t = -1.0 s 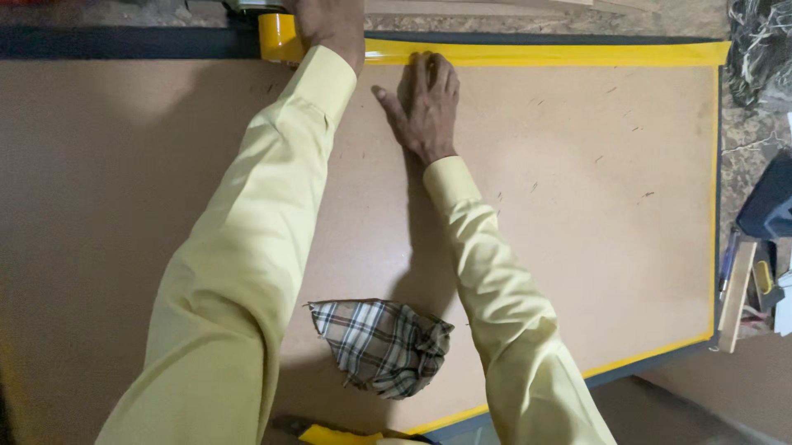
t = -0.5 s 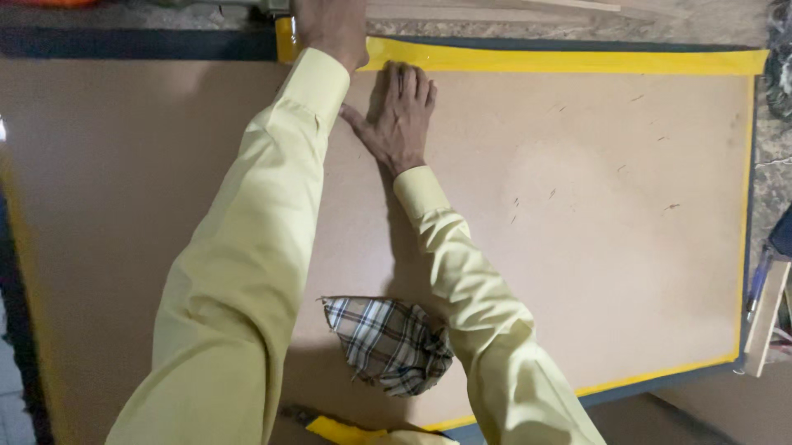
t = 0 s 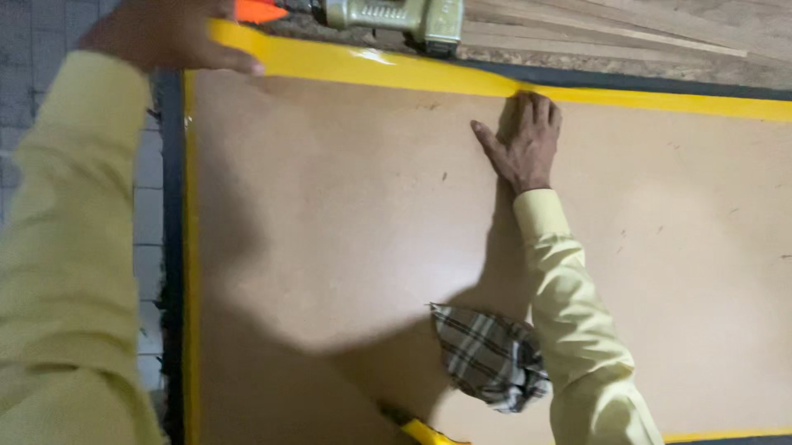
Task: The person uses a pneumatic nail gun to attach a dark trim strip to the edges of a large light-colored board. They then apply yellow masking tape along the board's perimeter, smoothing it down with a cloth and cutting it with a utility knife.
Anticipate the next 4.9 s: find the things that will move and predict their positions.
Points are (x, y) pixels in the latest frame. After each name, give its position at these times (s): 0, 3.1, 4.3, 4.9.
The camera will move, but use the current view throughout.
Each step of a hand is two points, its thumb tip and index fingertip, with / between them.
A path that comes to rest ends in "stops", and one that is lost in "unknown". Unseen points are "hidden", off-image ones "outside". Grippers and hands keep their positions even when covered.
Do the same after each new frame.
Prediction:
yellow tape roll: hidden hidden (282, 346) (313, 350)
plaid cloth: (490, 356) (490, 356) (433, 93) (277, 70)
right hand: (475, 125)/(524, 91) (205, 186)/(200, 141) (423, 101)/(424, 75) (283, 60)/(280, 46)

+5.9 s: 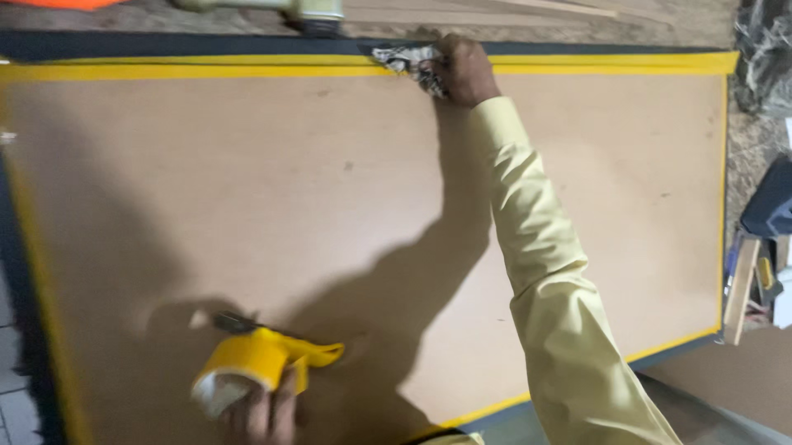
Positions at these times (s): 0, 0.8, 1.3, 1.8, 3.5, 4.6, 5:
yellow tape roll: (241, 371) (435, 273) (427, 277) (437, 275) outside (262, 388) (549, 349)
plaid cloth: (415, 66) (609, 75) (700, 80) (673, 68) hidden (334, 316) (530, 336)
yellow utility knife: (291, 345) (291, 345) (291, 345) (291, 345) (291, 345) (368, 419) (525, 419)
left hand: (304, 365)/(303, 351) (441, 281)/(436, 271) (432, 285)/(427, 277) (443, 285)/(441, 277) (223, 444)/(217, 430) (290, 397)/(289, 372) (546, 380)/(565, 360)

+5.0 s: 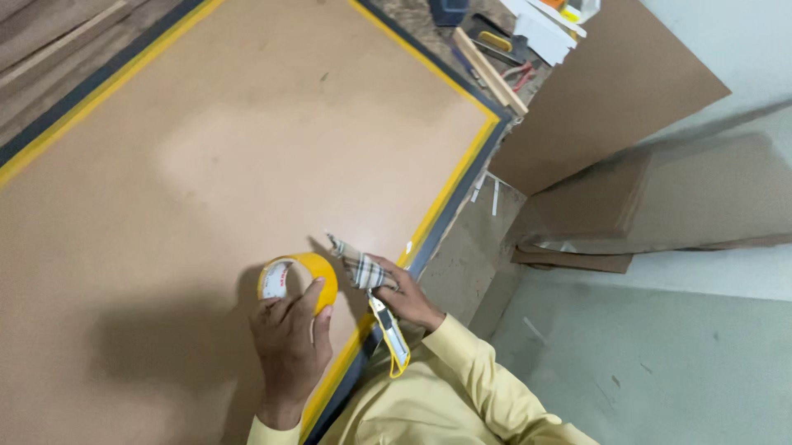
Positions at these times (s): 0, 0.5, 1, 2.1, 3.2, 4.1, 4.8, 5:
yellow tape roll: (297, 283) (471, 31) outside stops
plaid cloth: (360, 265) (504, 25) outside stops
yellow utility knife: (390, 334) (482, 74) (493, 22) stops
short wooden strip: (488, 70) (488, 70) (488, 70) (464, 101) outside outside stops
white notched card piece: hidden hidden hidden hidden (524, 66) (536, 92) (512, 134) (501, 139)
left hand: (328, 305)/(317, 279) (480, 64)/(492, 40) (485, 49)/(481, 20) (462, 111)/(468, 111) (408, 5)/outside (530, 73)/(521, 72) (531, 65)/(521, 49) (499, 124)/(498, 115)
right hand: (377, 291)/(366, 256) (493, 51)/(500, 36) (501, 62)/(513, 28) (542, 71)/(549, 60) (538, 66)/(545, 58) (547, 86)/(548, 86) (534, 142)/(528, 145) (503, 151)/(506, 152)

